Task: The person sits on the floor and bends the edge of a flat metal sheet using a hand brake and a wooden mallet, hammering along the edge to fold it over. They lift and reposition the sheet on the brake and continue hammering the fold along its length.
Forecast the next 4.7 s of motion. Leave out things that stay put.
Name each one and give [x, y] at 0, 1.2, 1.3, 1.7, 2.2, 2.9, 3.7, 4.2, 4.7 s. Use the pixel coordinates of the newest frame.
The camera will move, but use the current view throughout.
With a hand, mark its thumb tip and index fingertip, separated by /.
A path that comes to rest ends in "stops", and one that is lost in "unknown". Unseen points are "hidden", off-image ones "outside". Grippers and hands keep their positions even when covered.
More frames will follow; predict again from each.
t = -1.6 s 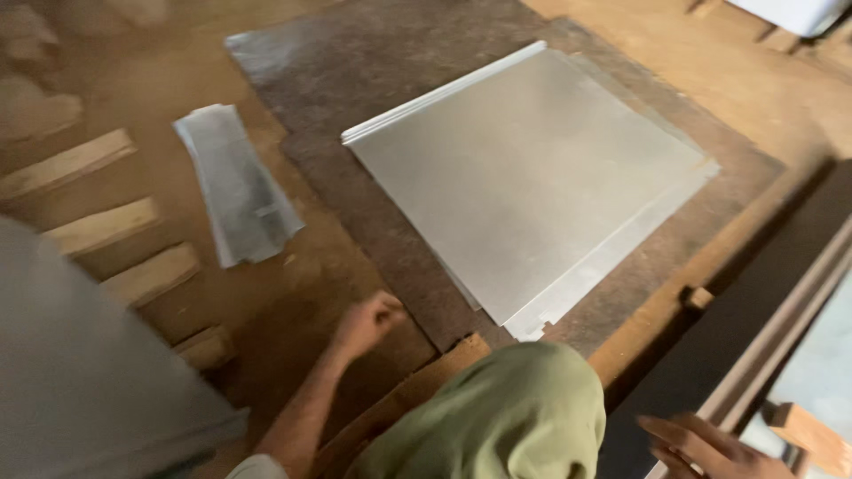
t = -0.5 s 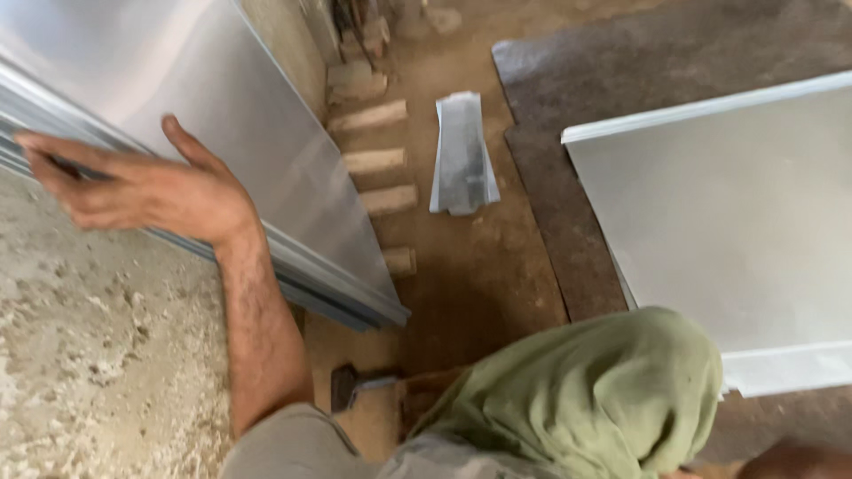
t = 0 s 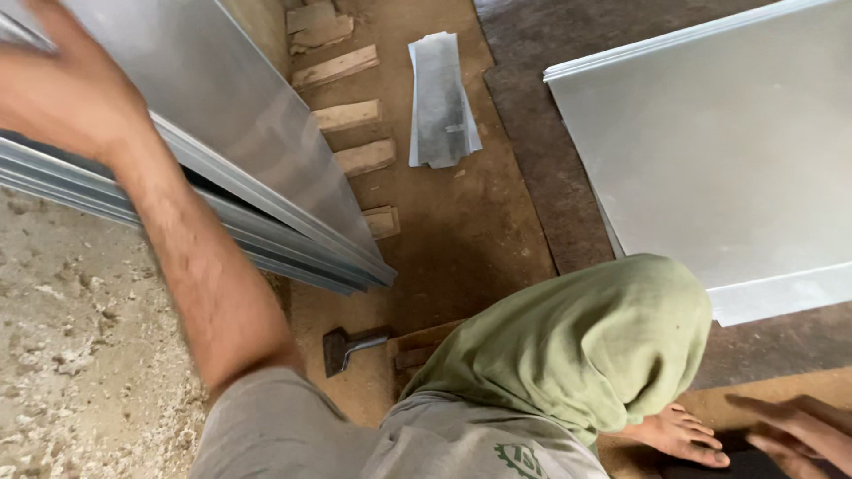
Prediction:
large metal sheet with folded edges: hidden hidden outside [645, 9] [773, 177] [766, 314] [777, 272] [778, 272] [794, 264]
right hand: [744, 427]/[730, 392] outside outside outside outside/[805, 234] outside outside outside outside

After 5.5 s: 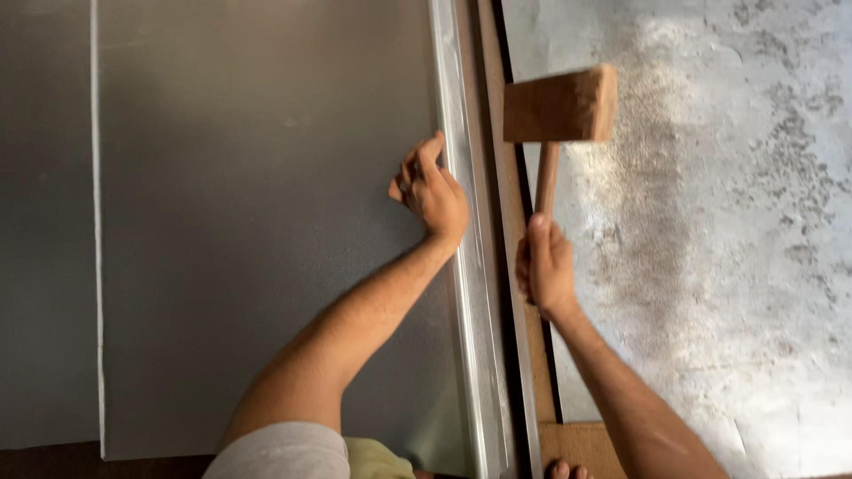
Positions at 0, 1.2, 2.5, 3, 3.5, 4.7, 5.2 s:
large metal sheet with folded edges: [273, 186] [262, 238] hidden hidden [262, 253] hidden [266, 240]
wooden mallet: [556, 120] [560, 420] outside outside [496, 400] outside [559, 451]
left hand: [442, 166]/[438, 135] [513, 149]/[508, 140] unknown
right hand: [541, 216]/[533, 245] [518, 469]/[520, 472] outside outside [552, 466]/[564, 472] outside outside

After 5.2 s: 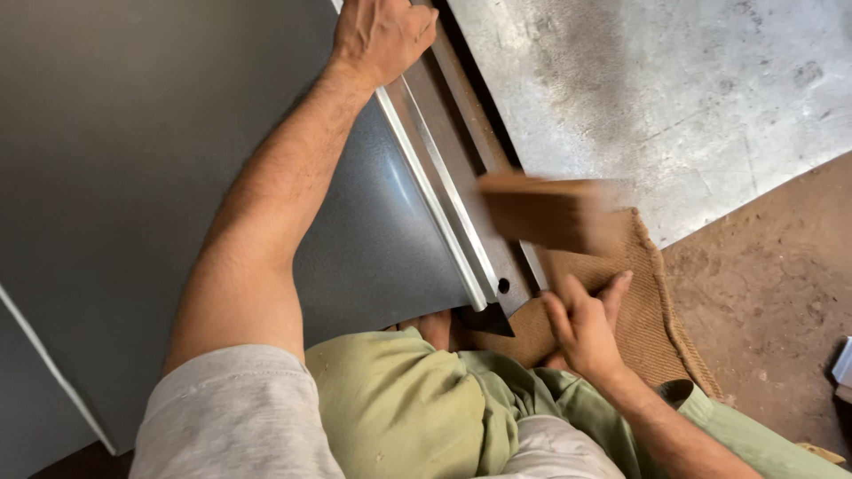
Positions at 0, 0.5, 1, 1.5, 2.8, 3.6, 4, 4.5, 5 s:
large metal sheet with folded edges: [153, 160] [166, 154] [139, 134] [145, 137] [121, 94] [118, 101] [103, 110] stops
wooden mallet: [549, 224] [547, 292] [774, 161] outside outside outside outside outside outside
left hand: [430, 10]/[408, 28] [425, 4]/[410, 25] [442, 44]/[413, 59] outside outside outside outside outside outside
right hand: [552, 302]/[560, 303] [573, 356]/[581, 349] [636, 123]/[632, 114] [474, 81]/[481, 96] outside outside outside outside [490, 26]/[500, 57]

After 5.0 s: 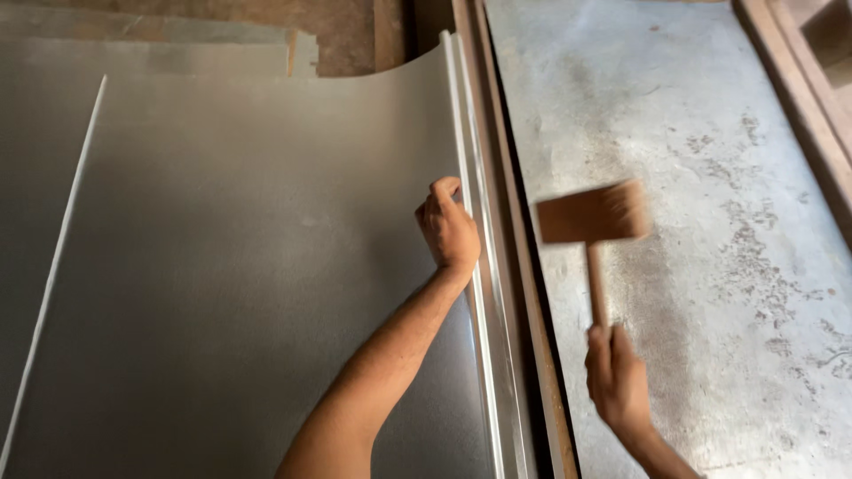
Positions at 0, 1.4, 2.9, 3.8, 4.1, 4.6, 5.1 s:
large metal sheet with folded edges: [260, 273] [261, 288] [260, 331] [261, 321] [259, 329] [252, 313] [251, 324]
wooden mallet: [591, 226] [508, 63] [651, 411] [562, 218] [573, 186] [536, 173] [536, 149]
left hand: [453, 200]/[454, 183] [461, 205]/[455, 189] [474, 226]/[466, 222] [477, 232]/[466, 217] [477, 229]/[461, 207] stops
right hand: [589, 332]/[589, 354] [508, 113]/[502, 135] outside [567, 272]/[551, 307] [573, 245]/[559, 284] [539, 226]/[538, 260] [539, 186]/[534, 224]

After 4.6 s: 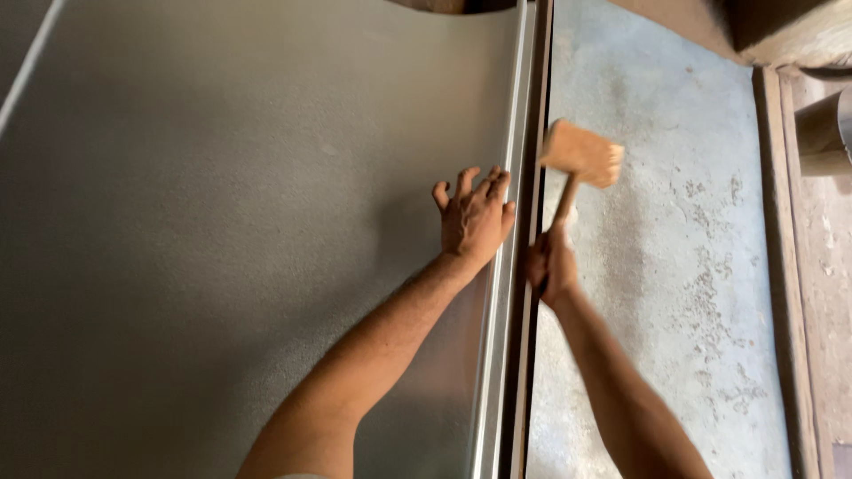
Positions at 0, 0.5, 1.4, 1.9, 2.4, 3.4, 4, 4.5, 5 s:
large metal sheet with folded edges: [240, 220] [233, 232] [231, 227] [265, 267] [265, 274] [238, 257] [246, 264] [239, 253] [255, 260]
wooden mallet: [579, 162] [589, 138] [639, 446] outside outside [582, 331] [593, 387] [600, 417] [591, 250]
left hand: [510, 206]/[504, 172] [509, 204]/[504, 171] [496, 227]/[494, 204] [495, 229]/[495, 225] [497, 232]/[496, 229] [503, 261]/[498, 227] [507, 261]/[502, 221] [502, 261]/[495, 235] [508, 275]/[496, 252]
right hand: [563, 216]/[551, 249] [578, 176]/[559, 212] outside outside outside [573, 387]/[546, 422] [574, 457]/outside outside [555, 310]/[551, 336]

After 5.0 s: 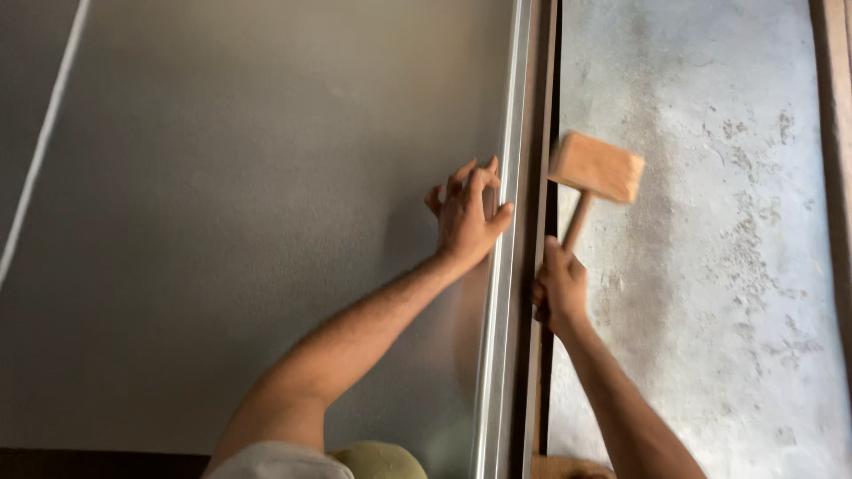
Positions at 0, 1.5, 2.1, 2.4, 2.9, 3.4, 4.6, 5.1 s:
large metal sheet with folded edges: [266, 200] hidden outside outside outside outside outside hidden
wooden mallet: [594, 177] [601, 319] stops
right hand: [561, 243]/[558, 271] outside outside outside outside outside outside outside

